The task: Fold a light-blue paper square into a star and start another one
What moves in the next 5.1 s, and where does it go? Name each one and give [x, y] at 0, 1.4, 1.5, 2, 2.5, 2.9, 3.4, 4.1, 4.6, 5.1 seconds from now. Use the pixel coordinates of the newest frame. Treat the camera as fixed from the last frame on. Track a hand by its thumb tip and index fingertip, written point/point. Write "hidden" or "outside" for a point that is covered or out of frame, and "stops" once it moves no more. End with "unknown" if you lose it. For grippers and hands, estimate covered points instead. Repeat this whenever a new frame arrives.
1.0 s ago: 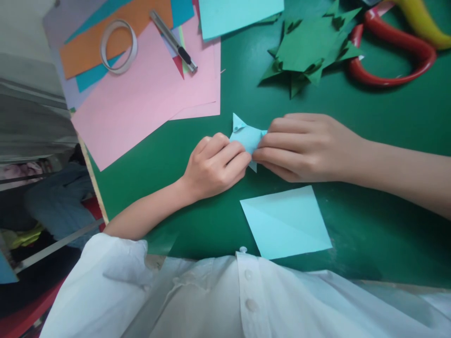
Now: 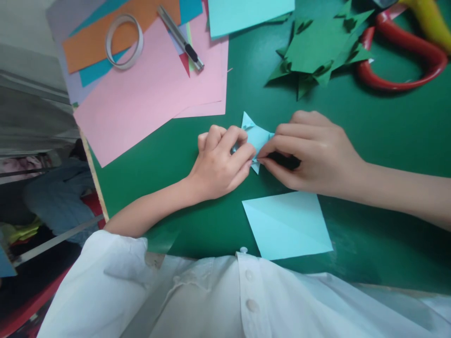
light-blue four-pointed paper star: [254, 142] [255, 142] [255, 141] [255, 142] [255, 142] [255, 141] [258, 123] [265, 109] stops
light-blue paper square: [288, 224] [288, 224] [288, 224] [288, 224] [288, 224] [288, 224] [288, 224] [289, 227] [278, 219] [267, 198]
left hand: [247, 157]/[245, 156] [243, 159]/[243, 147] [243, 159]/[243, 146] [245, 158]/[246, 146] [239, 159]/[243, 145] [237, 159]/[243, 145] [243, 143]/[244, 129] [240, 156]/[241, 148] [235, 148]/[246, 135] [254, 203]/[253, 202]
right hand: [263, 155]/[265, 158] [259, 152]/[259, 125] [258, 152]/[257, 123] [258, 152]/[259, 125] [264, 150]/[265, 125] [268, 148]/[264, 125] [266, 154]/[267, 135] [242, 213]/[261, 204] [252, 188]/[270, 189] [255, 160]/[267, 163]

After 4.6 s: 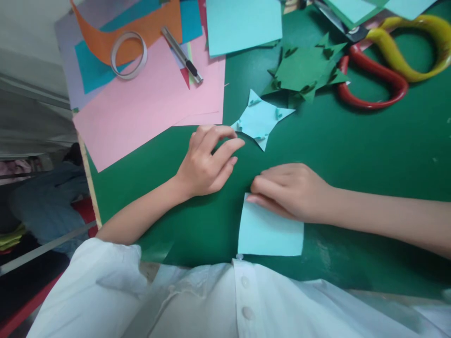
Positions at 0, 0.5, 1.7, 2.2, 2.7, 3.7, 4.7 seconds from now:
light-blue paper square: [272, 223] [261, 202] [255, 199] [252, 193] stops
left hand: [231, 156]/[241, 144] [250, 209]/[248, 208] [234, 221]/[233, 214] [236, 217]/[243, 198] [239, 218]/[250, 190] [240, 218]/[249, 191] [243, 224]/[251, 183]
right hand: [247, 194]/[264, 195] [250, 167]/[262, 170] [269, 195]/[276, 201] [260, 181]/[271, 191] [260, 180]/[272, 188] [261, 178]/[271, 186] [253, 225]/[254, 201]

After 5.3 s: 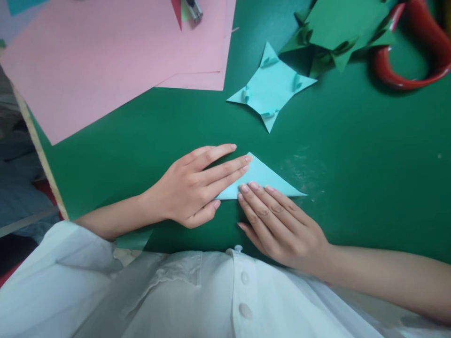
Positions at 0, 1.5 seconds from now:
right hand: [238, 221]/[240, 195] [228, 230]/[223, 208]

